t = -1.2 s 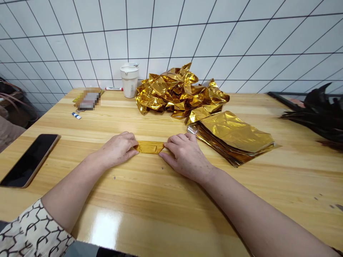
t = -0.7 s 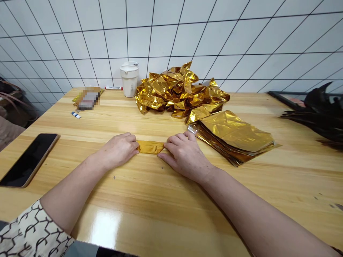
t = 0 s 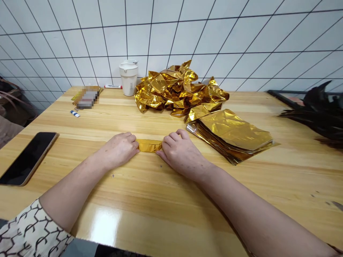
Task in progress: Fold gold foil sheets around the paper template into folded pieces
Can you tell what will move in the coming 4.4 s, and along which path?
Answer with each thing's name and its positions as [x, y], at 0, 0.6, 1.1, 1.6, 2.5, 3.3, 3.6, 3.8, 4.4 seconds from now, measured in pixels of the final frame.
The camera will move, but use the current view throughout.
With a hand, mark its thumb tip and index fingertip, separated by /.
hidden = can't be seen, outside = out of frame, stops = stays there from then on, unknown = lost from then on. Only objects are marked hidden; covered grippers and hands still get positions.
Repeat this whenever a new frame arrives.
folded gold foil piece: [150, 146] [149, 146] [149, 145] [148, 139] [146, 137] [146, 138] [146, 138] [150, 138] [139, 135]
left hand: [136, 146]/[132, 150] [134, 147]/[132, 151] [139, 150]/[133, 149] [132, 138]/[135, 141] [143, 148]/[144, 147] [133, 144]/[130, 150] [133, 144]/[129, 148] [147, 156]/[146, 141] [154, 167]/[151, 139]
right hand: [156, 149]/[163, 148] [153, 153]/[164, 149] [154, 146]/[161, 147] [161, 139]/[162, 144] [153, 145]/[149, 141] [158, 147]/[160, 149] [162, 145]/[163, 149] [161, 146]/[164, 150] [142, 154]/[142, 136]

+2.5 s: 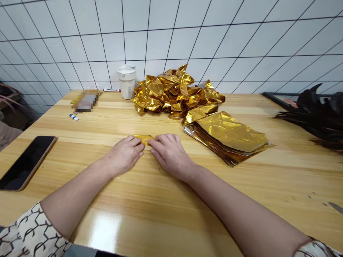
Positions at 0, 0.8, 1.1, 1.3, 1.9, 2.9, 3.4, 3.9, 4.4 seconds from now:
folded gold foil piece: [144, 139] [144, 140] [144, 140] [148, 140] [137, 137] hidden hidden [143, 139] [144, 140]
left hand: [141, 151]/[142, 149] [131, 147]/[129, 152] [131, 147]/[127, 151] [146, 158]/[144, 144] [152, 170]/[149, 142] unknown
right hand: [151, 147]/[147, 143] [156, 150]/[158, 152] [159, 148]/[161, 151] [159, 148]/[162, 152] [140, 157]/[140, 138] unknown

